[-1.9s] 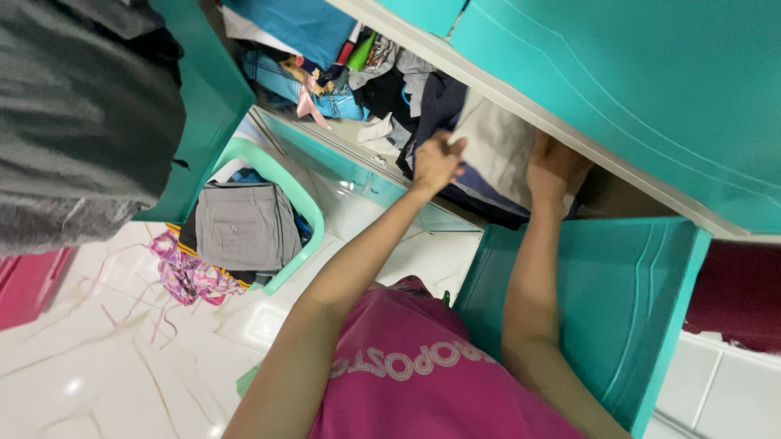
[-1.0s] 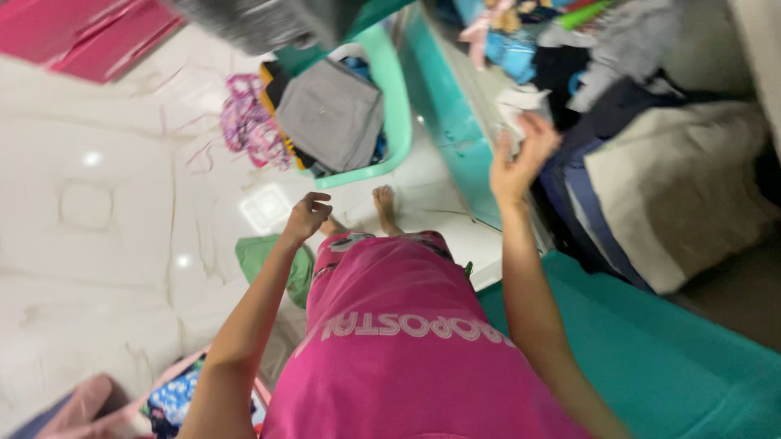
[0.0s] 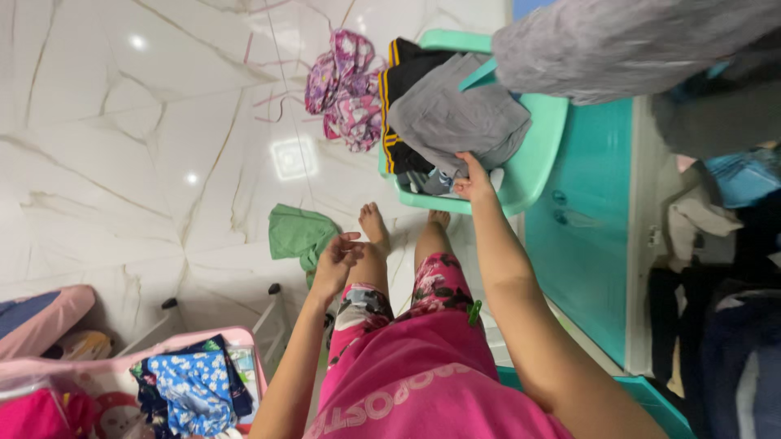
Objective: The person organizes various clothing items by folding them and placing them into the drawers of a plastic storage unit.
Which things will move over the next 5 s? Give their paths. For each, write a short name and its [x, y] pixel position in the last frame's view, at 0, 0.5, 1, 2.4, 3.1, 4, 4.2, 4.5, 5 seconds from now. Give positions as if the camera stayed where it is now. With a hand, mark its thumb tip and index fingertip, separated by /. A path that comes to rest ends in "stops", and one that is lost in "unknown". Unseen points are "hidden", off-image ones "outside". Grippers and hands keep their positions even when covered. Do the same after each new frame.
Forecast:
gray folded shorts: [458, 116] [476, 150] [505, 314] outside outside stops
black Lakers jersey shorts: [403, 91] [403, 91] [403, 91] [403, 91] [403, 91] [403, 91] [403, 91] [406, 132] [407, 292]
left hand: [356, 249]/[357, 235] [417, 221]/[422, 213] [461, 321]/[484, 274] [675, 358]/[718, 348] [582, 332]/[605, 310] [389, 307]/[385, 285] [373, 297]/[368, 277] [381, 285]/[355, 256] [414, 334]/[412, 310]
right hand: [456, 151]/[461, 161] [508, 169]/[493, 169] [608, 347]/[606, 296] outside outside [432, 210]/[425, 202] [420, 188]/[416, 180] [413, 204]/[416, 187] [464, 313]/[449, 265]

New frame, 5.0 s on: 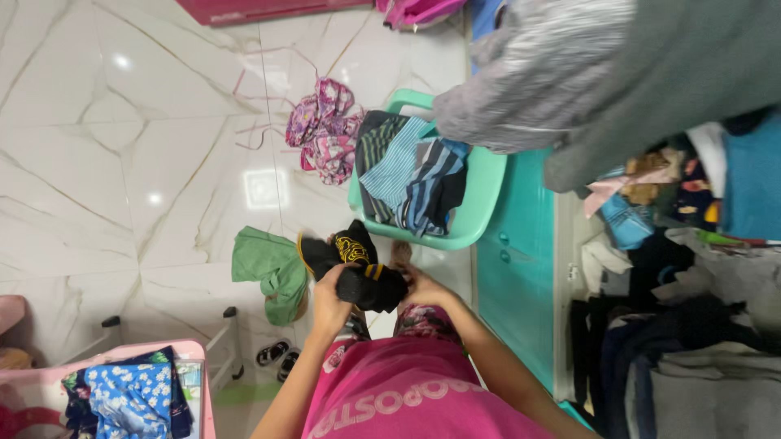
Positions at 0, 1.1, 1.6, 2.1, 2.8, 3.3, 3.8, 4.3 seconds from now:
black Lakers jersey shorts: [356, 266] [395, 260] [386, 261] [399, 257] stops
stack of folded shirts with blue top: [750, 177] [750, 177] [750, 177] outside outside outside outside [759, 145]
left hand: [357, 288]/[358, 267] [374, 361]/[373, 338] [428, 396]/[430, 348] [565, 328]/[576, 304] [747, 191]/[727, 199] [761, 192]/[699, 159] [776, 183]/[694, 160] outside/[690, 156]
right hand: [401, 304]/[395, 265] [546, 278]/[547, 263] [604, 291]/[605, 277] outside/[743, 228] outside outside outside outside

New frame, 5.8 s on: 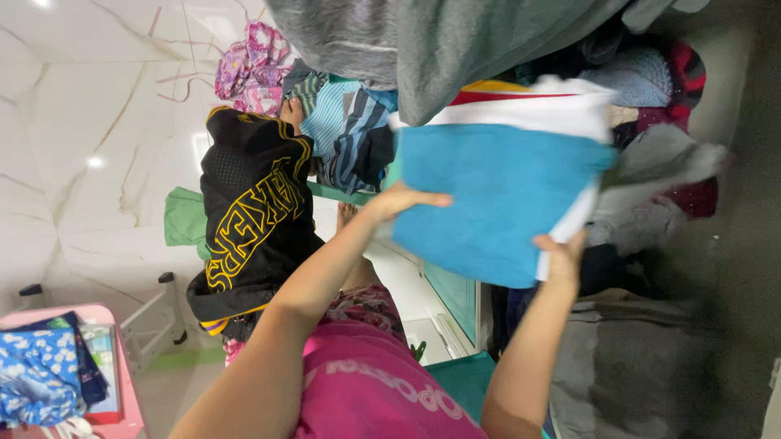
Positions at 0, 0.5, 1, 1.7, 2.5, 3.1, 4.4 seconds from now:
stack of folded shirts with blue top: [500, 189] [370, 129] [376, 142] stops
cream patterned garment: hidden [618, 145] [618, 145] [618, 145] [621, 159] [594, 136] [388, 129]
magenta dotted garment: [686, 183] [686, 183] [686, 183] [686, 183] [704, 182] [647, 204] [507, 152]
left hand: [445, 203]/[443, 181] [398, 191]/[387, 156] [387, 195]/[387, 174] [404, 208]/[411, 184] [419, 212]/[428, 190] [416, 236]/[426, 219] [293, 189]/[297, 184]
right hand: [536, 239]/[568, 206] [399, 191]/[407, 172] [472, 202]/[476, 194] [649, 188]/[668, 188] [685, 227]/[693, 230] [530, 183]/[619, 198] [405, 156]/[436, 143]

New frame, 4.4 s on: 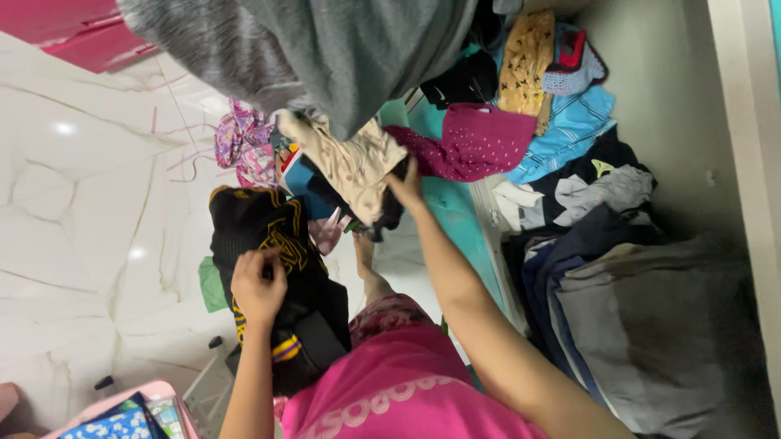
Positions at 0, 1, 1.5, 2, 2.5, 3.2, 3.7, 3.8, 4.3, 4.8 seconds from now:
cream patterned garment: [354, 161] [342, 144] stops
magenta dotted garment: [476, 143] [435, 146] [430, 232] [439, 192] [313, 343] stops
black garment with pale blue trim: [574, 183] [574, 183] [574, 183] [574, 183] [596, 188] [479, 221] [338, 187] stops
small black Nike garment: [461, 83] [447, 92] [418, 174] [403, 225] [403, 225] hidden hidden hidden hidden hidden
small black folded garment: hidden hidden hidden hidden hidden [566, 177] [446, 136] [387, 151] [380, 179] [380, 179]
black boxers with gray waistband: hidden hidden hidden hidden hidden hidden [571, 215] [571, 215] [571, 215] [609, 187]
black boxers with lime waistband: [607, 161] [607, 161] [607, 161] [607, 161] [607, 161] [607, 161] [607, 161] [607, 161] [607, 161] [663, 145]
left hand: [274, 257]/[276, 252] [285, 249]/[285, 238] [373, 228]/[375, 203] [356, 209]/[351, 187] [358, 242]/[363, 223] [343, 239]/[342, 218] [306, 275]/[313, 251] [298, 266]/[305, 249] [312, 243]/[316, 228] [359, 244]/[371, 226]
right hand: [380, 180]/[406, 157] [468, 106]/[467, 102] [452, 184]/[448, 189] [570, 212]/[627, 160] [616, 195]/[628, 170] [573, 271]/[589, 221] [442, 179]/[441, 161] [389, 196]/[380, 161] [557, 178]/[598, 144] [646, 168]/[680, 164]

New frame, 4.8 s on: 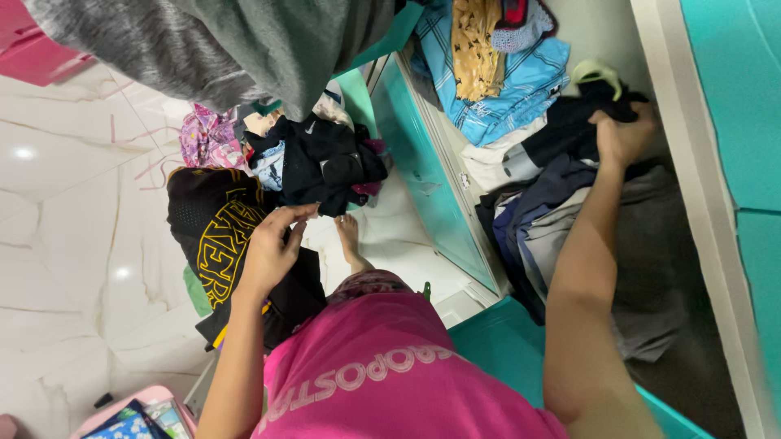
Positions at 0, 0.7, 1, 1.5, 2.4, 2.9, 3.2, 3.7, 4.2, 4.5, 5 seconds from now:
black boxers with gray waistband: [555, 140] [352, 231] [323, 264] [341, 189] [381, 135] [381, 135] [381, 135] [381, 135] [381, 135] [381, 135] hidden
black boxers with lime waistband: [600, 91] [432, 191] [351, 172] hidden hidden hidden hidden hidden hidden hidden hidden
white folded shorts: [494, 159] [494, 159] [494, 159] [494, 159] [540, 156] [359, 158] [313, 165] [305, 190] stops
blue and black checked shorts: hidden hidden hidden hidden hidden [526, 143] [523, 145] [443, 119] [383, 184] stops
yellow patterned shorts with knitted hat: [482, 46] [482, 46] [482, 46] [482, 46] [482, 46] [482, 46] [482, 46] [482, 46] [482, 46] [469, 50] [370, 159]
left hand: [303, 226]/[312, 207] [319, 220]/[330, 211] [308, 275]/[303, 257] [311, 193]/[267, 134] [397, 229]/[385, 171] [310, 156]/[311, 139] [316, 198]/[310, 153] [325, 172]/[318, 130] [322, 179]/[292, 146] [337, 201]/[328, 169] [307, 208]/[293, 182]
right hand: [594, 118]/[626, 109] [503, 180]/[472, 149] [338, 182]/[351, 151] [444, 154]/[458, 138] [526, 173]/[550, 177] [454, 164]/[473, 151] [478, 155]/[512, 148] [377, 172]/[385, 153] [457, 75]/[519, 40] [492, 61]/[517, 43] [437, 186]/[444, 137]

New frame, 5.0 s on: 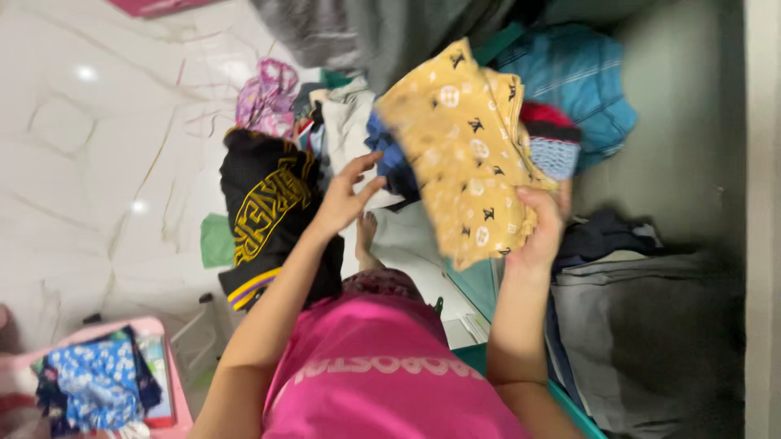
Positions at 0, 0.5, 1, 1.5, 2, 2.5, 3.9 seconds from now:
yellow patterned shorts with knitted hat: [470, 152] [399, 130] [416, 133] [416, 133] [416, 133] [416, 133] hidden
light blue plaid shorts: [574, 91] [574, 91] [587, 69] [577, 102] [576, 155] [567, 168] [403, 188]
dark gray printed shorts: hidden hidden [557, 112] hidden hidden hidden [575, 157]
pile of dark blue and gray shorts: hidden [489, 108] [489, 108] [502, 104] [505, 145] [495, 168] [520, 191]
left hand: [382, 183]/[376, 156] [305, 194]/[302, 173] [367, 185]/[371, 163] [391, 198]/[399, 175] [406, 205]/[415, 185] [433, 225]/[442, 208] [399, 210]/[400, 177]
right hand: [525, 195]/[544, 153] [389, 174]/[396, 151] [639, 101]/[621, 102] [557, 145]/[576, 165] [544, 198]/[532, 187] [524, 210]/[513, 209] [617, 171]/[628, 168]

